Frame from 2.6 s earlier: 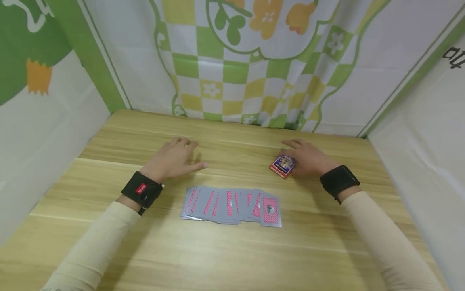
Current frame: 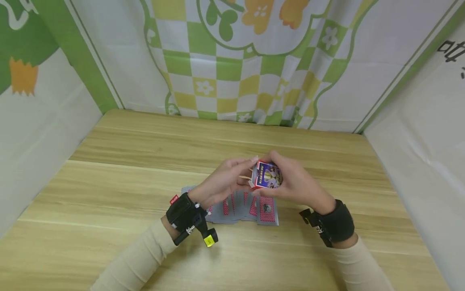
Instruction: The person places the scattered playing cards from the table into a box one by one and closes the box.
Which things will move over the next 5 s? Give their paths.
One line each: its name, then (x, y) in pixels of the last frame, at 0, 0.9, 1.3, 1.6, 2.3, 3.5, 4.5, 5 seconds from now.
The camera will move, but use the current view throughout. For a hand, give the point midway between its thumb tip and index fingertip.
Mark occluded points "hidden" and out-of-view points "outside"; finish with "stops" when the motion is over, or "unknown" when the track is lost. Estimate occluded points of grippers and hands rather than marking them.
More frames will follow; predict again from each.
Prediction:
purple and red card box: (267, 175) (277, 163) (279, 166) (286, 172) (309, 173) (303, 177) (301, 174) (293, 181)
red-backed playing card: (267, 209) (267, 209) (267, 209) (267, 209) (270, 209) (270, 169) (284, 171) (282, 179)
left hand: (252, 164) (255, 165) (258, 169) (263, 175) (264, 204) (264, 165) (263, 162) (272, 180)
right hand: (252, 178) (260, 165) (262, 168) (268, 173) (289, 173) (283, 178) (281, 175) (274, 182)

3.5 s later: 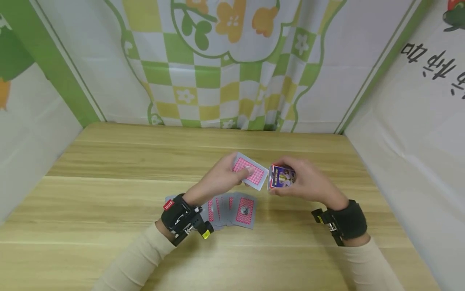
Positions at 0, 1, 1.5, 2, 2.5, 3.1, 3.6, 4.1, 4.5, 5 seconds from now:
purple and red card box: (283, 177) (281, 175) (273, 181) (277, 177) (276, 178) (276, 180) (276, 180) (273, 182) (272, 180) (270, 179)
red-backed playing card: (250, 171) (264, 172) (262, 180) hidden hidden hidden hidden hidden hidden hidden
red-backed playing card: (245, 211) (245, 211) (245, 211) (245, 211) (246, 211) (245, 211) (244, 195) (244, 172) (247, 171) (253, 173)
left hand: (244, 167) (244, 165) (253, 182) (243, 190) (242, 208) (242, 206) (241, 184) (237, 165) (240, 163) (245, 166)
right hand: (264, 180) (262, 176) (255, 184) (260, 179) (259, 180) (257, 181) (258, 182) (256, 184) (255, 182) (254, 180)

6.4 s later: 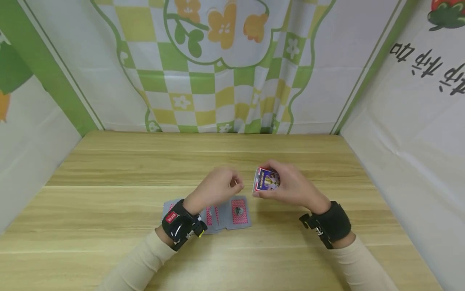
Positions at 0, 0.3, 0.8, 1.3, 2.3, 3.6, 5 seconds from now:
red-backed playing card: (239, 212) (240, 211) (237, 209) (238, 195) (242, 174) (254, 177) hidden
left hand: (237, 188) (234, 209) (232, 206) (231, 193) (238, 170) (240, 172) (226, 202)

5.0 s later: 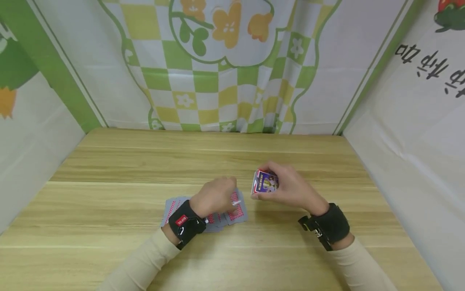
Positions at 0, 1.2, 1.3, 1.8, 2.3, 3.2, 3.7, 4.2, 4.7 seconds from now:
red-backed playing card: (235, 207) (239, 174) (239, 175) (250, 180) (254, 182) hidden hidden hidden hidden
red-backed playing card: hidden (236, 205) (236, 205) (236, 205) (236, 205) (235, 205) (236, 203) (236, 204) (237, 184)
left hand: (228, 201) (233, 171) (234, 171) (243, 176) (242, 182) (230, 202) (231, 203) (233, 201) (235, 176)

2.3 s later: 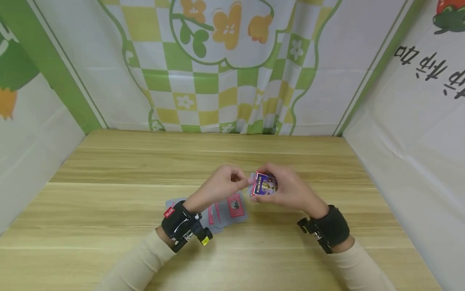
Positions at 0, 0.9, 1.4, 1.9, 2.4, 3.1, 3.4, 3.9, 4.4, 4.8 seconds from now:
red-backed playing card: (235, 205) (235, 206) (236, 204) (236, 204) (237, 184) (241, 171) (243, 174) (249, 181) (254, 179) (254, 181)
left hand: (242, 183) (230, 203) (231, 204) (233, 202) (235, 177) (234, 161) (236, 165) (245, 177) stops

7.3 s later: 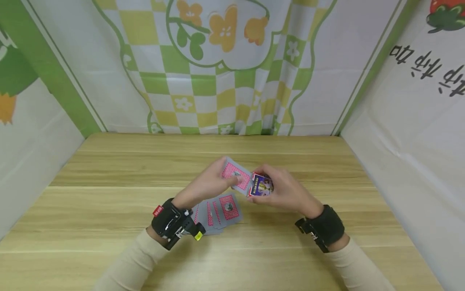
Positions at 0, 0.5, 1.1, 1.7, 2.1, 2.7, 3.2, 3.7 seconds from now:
red-backed playing card: (237, 175) (247, 180) (250, 184) hidden hidden hidden hidden hidden
red-backed playing card: (229, 208) (229, 208) (229, 208) (229, 208) (230, 207) (230, 208) (232, 185) (234, 178)
left hand: (233, 173) (241, 180) (242, 181) (235, 179) (225, 200) (223, 205) (227, 182) (230, 175)

